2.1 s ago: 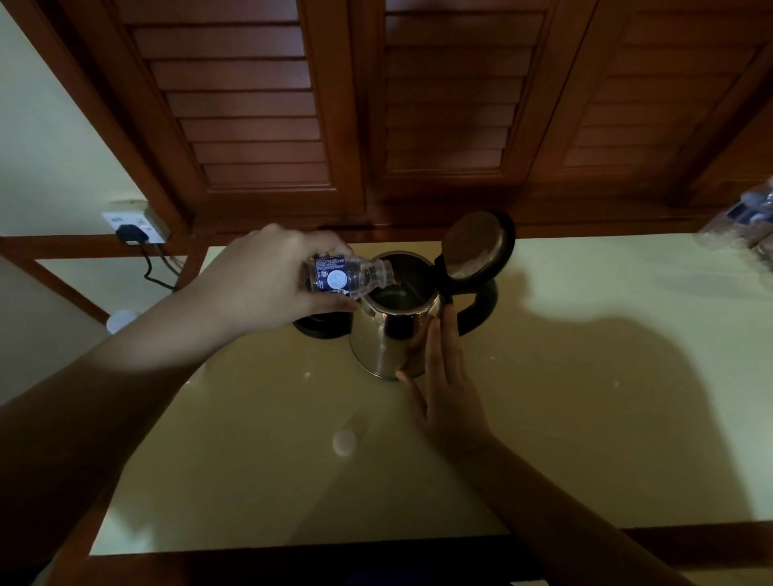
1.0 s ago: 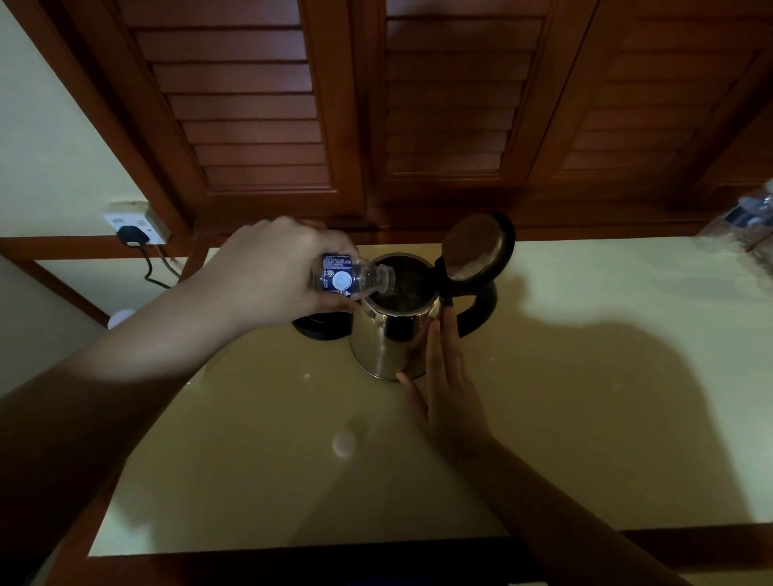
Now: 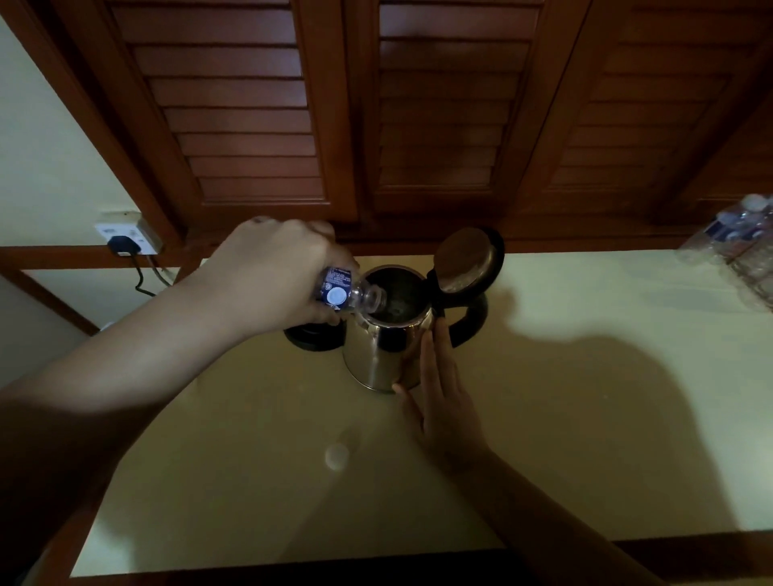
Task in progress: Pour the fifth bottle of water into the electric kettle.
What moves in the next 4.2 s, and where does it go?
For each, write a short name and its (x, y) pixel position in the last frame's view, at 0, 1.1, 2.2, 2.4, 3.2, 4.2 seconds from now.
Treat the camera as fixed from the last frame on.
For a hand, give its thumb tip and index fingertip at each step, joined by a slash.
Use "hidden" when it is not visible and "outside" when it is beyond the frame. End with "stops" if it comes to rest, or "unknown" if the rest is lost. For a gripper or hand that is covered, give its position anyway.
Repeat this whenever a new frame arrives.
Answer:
water bottle with blue label: (335, 288) (384, 438) (374, 451) (375, 451) (470, 454) (743, 274)
white bottle cap: (337, 457) (337, 457) (370, 432) (370, 431) (475, 442) (752, 251)
left hand: (350, 313)/(367, 267) (356, 488)/(349, 426) (377, 444)/(400, 416) (396, 454)/(392, 406) (477, 452)/(474, 418) (750, 278)/(726, 254)
right hand: (396, 387)/(430, 329) (372, 462)/(381, 409) (361, 465)/(371, 421) (363, 464)/(371, 416) (444, 469)/(442, 410) (759, 348)/(737, 322)

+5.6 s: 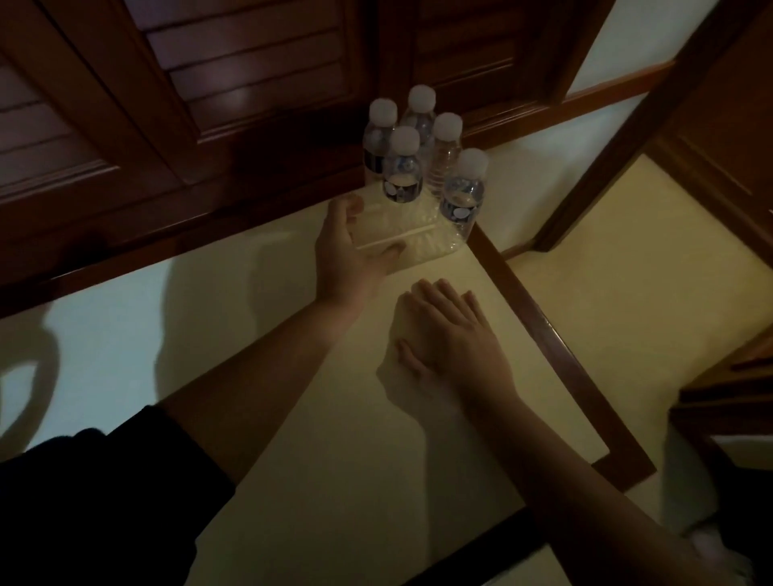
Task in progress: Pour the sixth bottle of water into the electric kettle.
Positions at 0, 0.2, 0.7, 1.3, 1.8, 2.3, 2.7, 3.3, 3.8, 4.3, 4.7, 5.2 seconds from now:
left hand: (402, 246)/(364, 208) (358, 314)/(339, 274) (88, 543)/(85, 532) outside outside outside outside outside outside outside outside outside
right hand: (401, 341)/(412, 289) (400, 342)/(411, 290) (185, 479)/(163, 458) outside outside outside outside outside outside outside outside outside

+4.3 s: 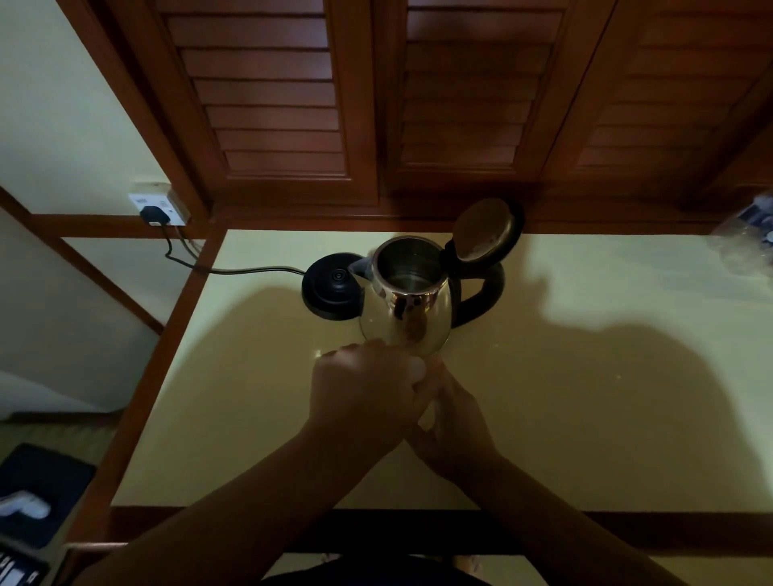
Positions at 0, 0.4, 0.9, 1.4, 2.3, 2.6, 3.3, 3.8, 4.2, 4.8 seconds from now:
clear unlabeled water bottle: (423, 401) (418, 387) (418, 386) (410, 377) (348, 280) (344, 276) (342, 276) (346, 272) stops
white bottle cap: (415, 369) (347, 349) (350, 412) stops
left hand: (437, 356)/(395, 383) (365, 348)/(341, 348) (373, 426)/(376, 367) (423, 406)/(413, 361) (369, 296)/(356, 248) (365, 294)/(352, 244) (357, 297)/(348, 246) (359, 294)/(352, 242) stops
right hand: (392, 411)/(409, 362) (387, 396)/(409, 357) (446, 408)/(445, 347) (421, 351)/(451, 293) (404, 352)/(441, 296) stops

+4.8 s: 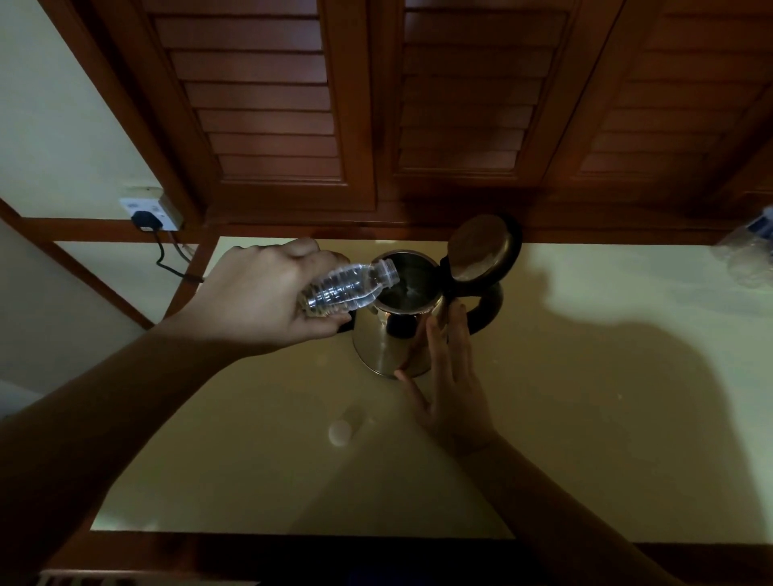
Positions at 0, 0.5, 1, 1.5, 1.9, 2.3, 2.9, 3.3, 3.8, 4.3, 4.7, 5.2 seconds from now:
clear unlabeled water bottle: (337, 290) (339, 286) (340, 282) (342, 277) (340, 278) (336, 274) (348, 263) (346, 270) (391, 372) (434, 404) (432, 406) (445, 421)
white bottle cap: (341, 433) (341, 433) (341, 433) (341, 433) (341, 433) (341, 433) (341, 433) (341, 433) (339, 434) (338, 435) (429, 382) (441, 389)
left hand: (348, 317)/(346, 259) (350, 314)/(349, 255) (352, 310)/(353, 254) (350, 307)/(354, 253) (344, 308)/(357, 251) (334, 299)/(356, 242) (324, 293)/(365, 243) (337, 299)/(371, 242) (396, 411)/(396, 351) (354, 455)/(356, 421) (442, 396)/(445, 361) (454, 401)/(440, 380)
right hand: (399, 371)/(437, 311) (398, 369)/(430, 317) (402, 368)/(426, 318) (404, 367)/(426, 318) (404, 369)/(426, 318) (403, 369)/(425, 319) (404, 370)/(425, 319) (407, 370)/(427, 318) (386, 411)/(411, 337) (411, 431)/(432, 378) stops

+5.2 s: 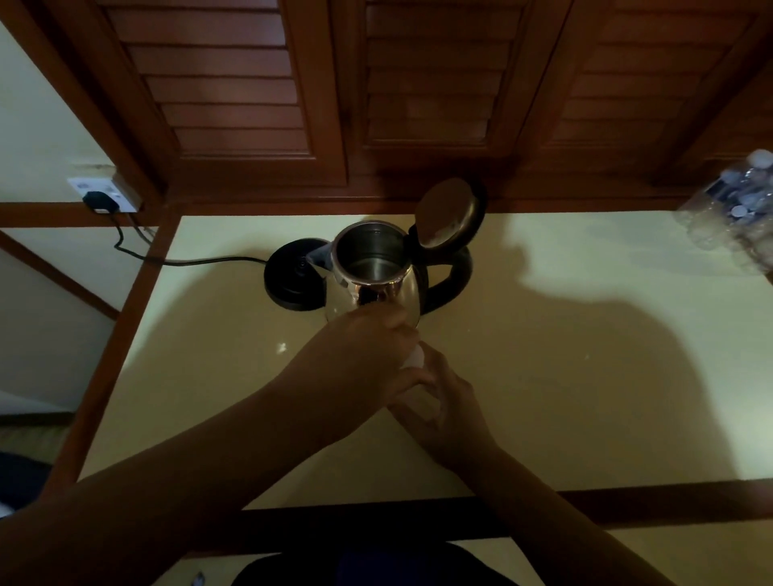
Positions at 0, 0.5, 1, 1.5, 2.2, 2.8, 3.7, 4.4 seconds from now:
clear unlabeled water bottle: (419, 389) (422, 379) (420, 380) (419, 382) (525, 361) (689, 279) (738, 239) (748, 236)
white bottle cap: (412, 356) (395, 356) (378, 356) (375, 368) (524, 321) (730, 236) outside outside
left hand: (425, 367)/(411, 348) (421, 328)/(393, 328) (387, 346)/(353, 370) (391, 378)/(370, 369) (537, 357)/(528, 314) (734, 271)/(706, 242) (750, 269)/(718, 237) (742, 281)/(701, 235)
right hand: (385, 397)/(406, 344) (397, 392)/(415, 352) (413, 394)/(416, 345) (403, 411)/(417, 381) (510, 396)/(535, 337) (730, 315)/(747, 290) (742, 305)/(761, 289) (740, 315)/(747, 300)

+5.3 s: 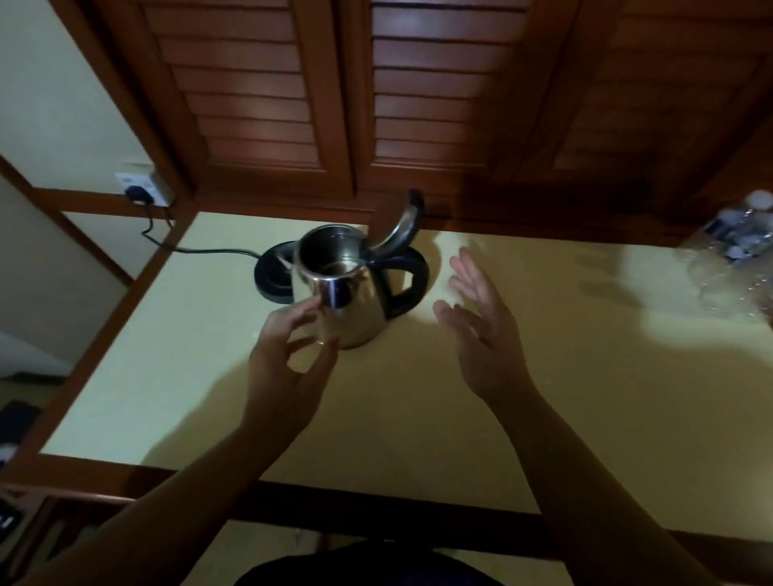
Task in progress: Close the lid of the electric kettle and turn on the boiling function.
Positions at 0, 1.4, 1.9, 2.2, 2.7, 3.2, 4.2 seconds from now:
steel electric kettle with hinged lid: (339, 288) (339, 288) (343, 294) (344, 294) (335, 293) (300, 244) (288, 238)
left hand: (333, 338)/(318, 301) (308, 305)/(287, 257) (320, 303)/(300, 269) (321, 305)/(308, 271) (311, 301)/(293, 255) (254, 251)/(243, 215) (244, 232)/(226, 188)
right hand: (437, 302)/(460, 251) (357, 267)/(375, 224) (416, 248)/(401, 257) (410, 226)/(394, 281) (395, 233)/(391, 276) (369, 167)/(350, 213) (333, 177)/(329, 211)

